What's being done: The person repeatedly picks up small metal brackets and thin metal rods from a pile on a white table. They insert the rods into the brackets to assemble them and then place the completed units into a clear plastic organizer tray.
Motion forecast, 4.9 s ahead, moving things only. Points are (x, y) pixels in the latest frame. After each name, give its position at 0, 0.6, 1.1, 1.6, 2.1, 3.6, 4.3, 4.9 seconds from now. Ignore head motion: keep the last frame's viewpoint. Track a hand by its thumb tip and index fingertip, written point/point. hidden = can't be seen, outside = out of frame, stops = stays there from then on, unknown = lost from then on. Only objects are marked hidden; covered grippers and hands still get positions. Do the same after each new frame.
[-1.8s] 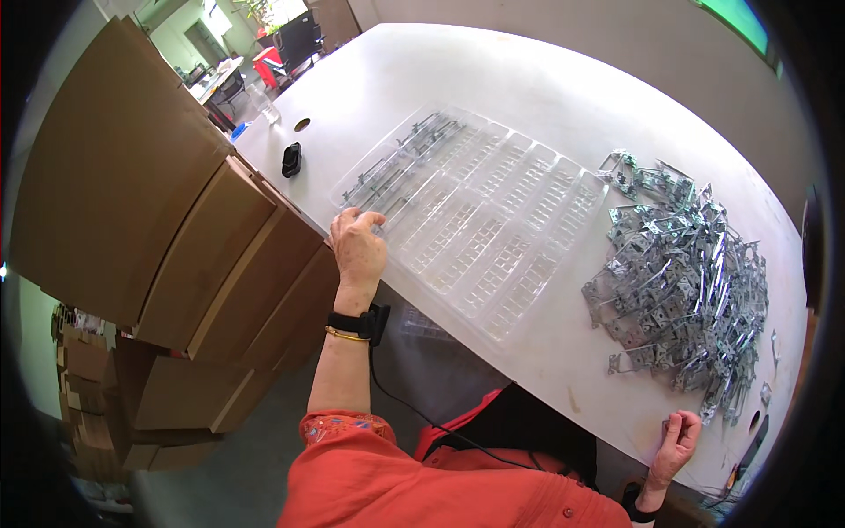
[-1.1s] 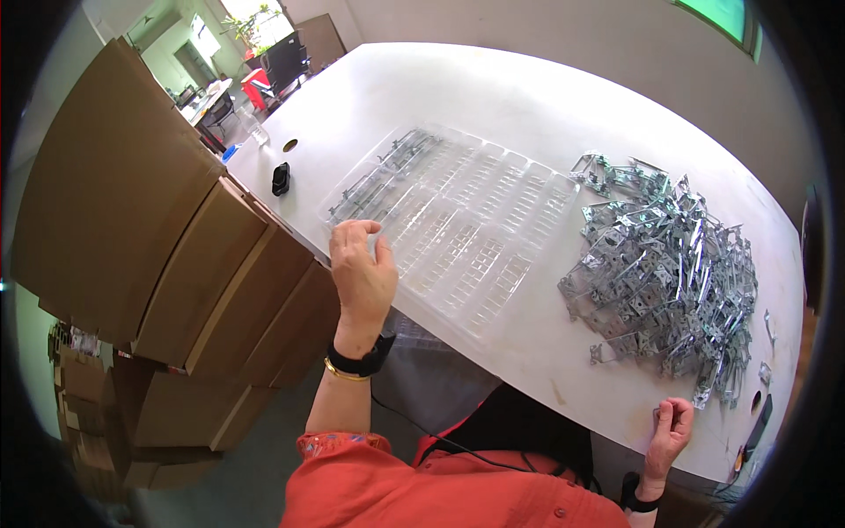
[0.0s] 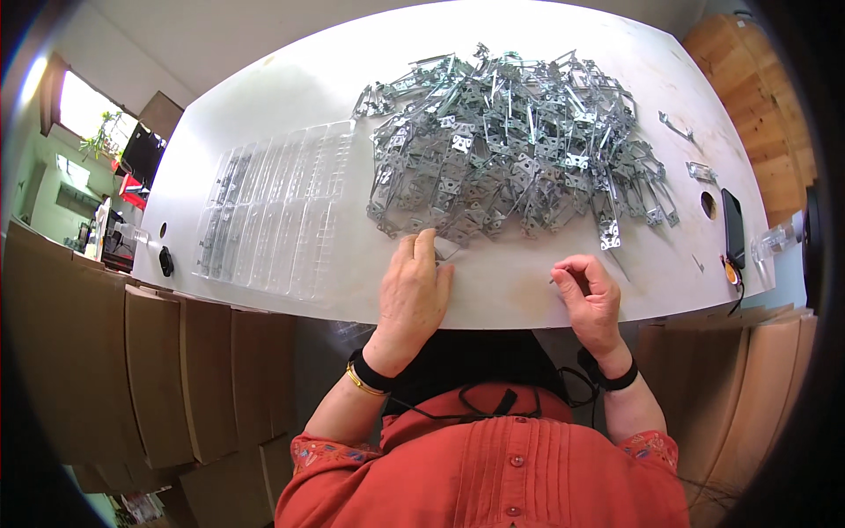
rectangular metal bracket: (449, 247) (479, 262) (492, 284) stops
thin metal rod tool: (552, 280) (556, 278) (550, 270) (538, 267) (529, 264) (527, 264) (523, 266) (519, 269)
left hand: (445, 263)/(432, 229) (461, 288)/(458, 255) (468, 305)/(471, 270) stops
right hand: (556, 274)/(561, 270) (560, 271)/(563, 267) (557, 271)/(559, 261) (546, 266)/(550, 256) (532, 260)/(538, 252) (529, 263)/(535, 254) (526, 264)/(531, 257) (525, 266)/(533, 261)

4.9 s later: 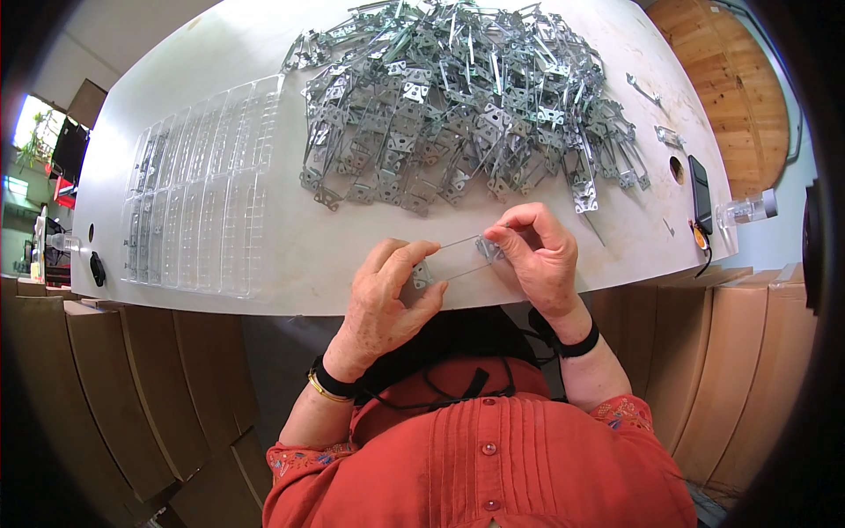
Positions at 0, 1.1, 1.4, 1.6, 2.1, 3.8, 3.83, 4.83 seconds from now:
rectangular metal bracket: (456, 259) (447, 254) (445, 254) (445, 254) (447, 254) (432, 250) (430, 247) (439, 237)
left hand: (435, 284)/(434, 245) (431, 281)/(426, 241) (433, 281)/(426, 241) (432, 280)/(425, 241) (432, 280)/(425, 243) (458, 258)/(441, 263) (460, 256)/(444, 265) (446, 266)/(439, 257)
right hand: (491, 233)/(500, 227) (490, 244)/(504, 236) (488, 244)/(503, 238) (487, 244)/(500, 236) (487, 244)/(500, 237) (478, 262)/(486, 257) (476, 263)/(484, 258) (513, 224)/(506, 205)

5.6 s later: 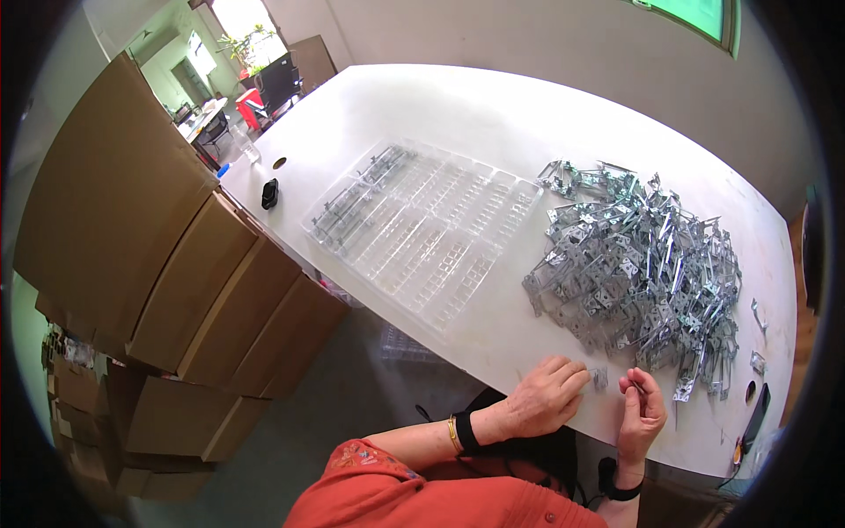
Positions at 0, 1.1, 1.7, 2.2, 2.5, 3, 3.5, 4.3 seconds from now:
right hand: (632, 388)/(636, 372) (627, 384)/(631, 378) (616, 390)/(621, 385) stops

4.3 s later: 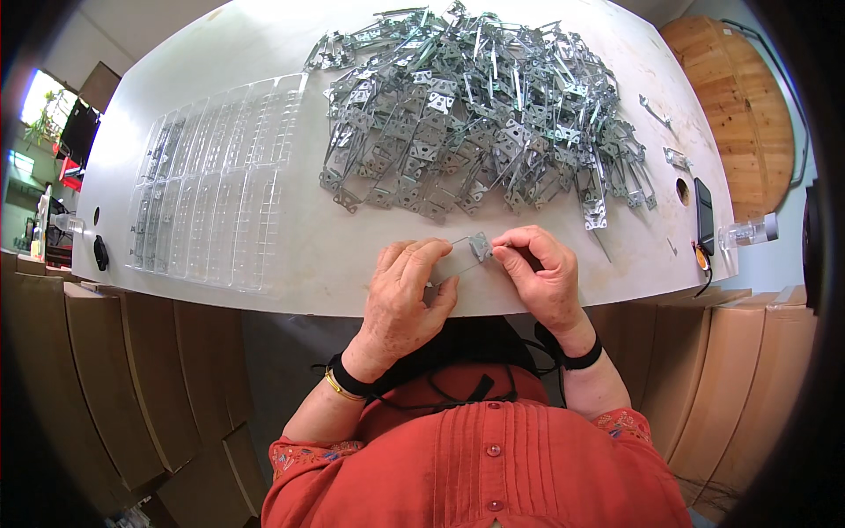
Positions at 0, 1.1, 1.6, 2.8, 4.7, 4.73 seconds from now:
rectangular metal bracket: (456, 260) (460, 263) (465, 266) (465, 266) (477, 262) (477, 261)
thin metal rod tool: (492, 251) (501, 249) (499, 243) (495, 242) (513, 241) (512, 240)
left hand: (444, 279)/(446, 246) (446, 282)/(450, 248) (451, 287)/(457, 250) (453, 286)/(458, 249) (464, 280)/(462, 256) (465, 279)/(463, 259)
right hand: (498, 250)/(501, 243) (509, 247)/(511, 239) (504, 244)/(506, 237) (499, 242)/(501, 236) (512, 233)/(514, 231) (514, 232)/(515, 230)

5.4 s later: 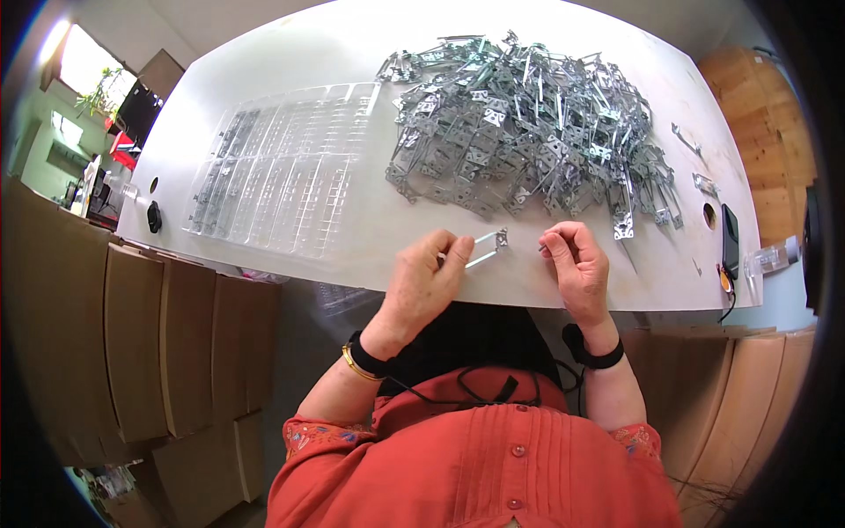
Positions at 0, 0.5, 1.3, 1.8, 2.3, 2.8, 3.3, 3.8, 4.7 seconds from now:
rectangular metal bracket: (475, 252) (460, 250) (463, 250) (225, 184) (226, 195) stops
thin metal rod tool: (541, 248) (541, 251) (549, 249) (551, 249) stops
left hand: (469, 243)/(461, 254) (416, 220)/(408, 229) (447, 265)/(446, 255) (228, 204)/(229, 202) (224, 203)/(227, 201) (230, 201)/(231, 199) (228, 204)/(230, 195) (222, 209)/(225, 200) (245, 196)/(242, 213)
right hand: (549, 236)/(548, 236) (546, 238)/(547, 238) (554, 236)/(552, 237) (558, 233)/(558, 234) stops

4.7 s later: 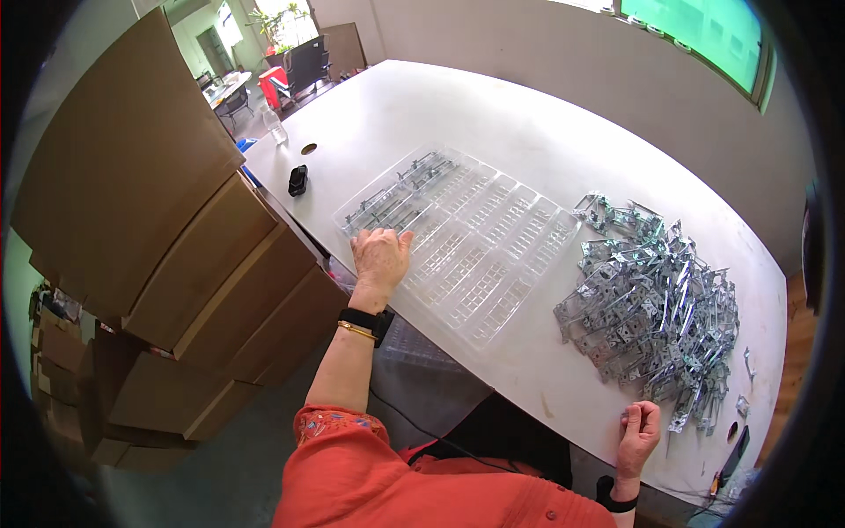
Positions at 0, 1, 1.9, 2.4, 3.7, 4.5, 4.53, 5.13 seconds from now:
rectangular metal bracket: hidden hidden hidden hidden (589, 318) (585, 316) (582, 318) (582, 290)
left hand: (409, 234)/(394, 243) (411, 241)/(394, 238) (543, 343)/(538, 317) (553, 352)/(556, 336) (536, 357)/(544, 342) (565, 368)/(578, 336) (564, 368)/(576, 336) (584, 330)/(578, 318)
right hand: (634, 406)/(633, 409) (633, 405)/(631, 409) (628, 395)/(627, 399) (628, 389)/(628, 390) (623, 406)/(628, 406) (612, 413)/(618, 412) stops

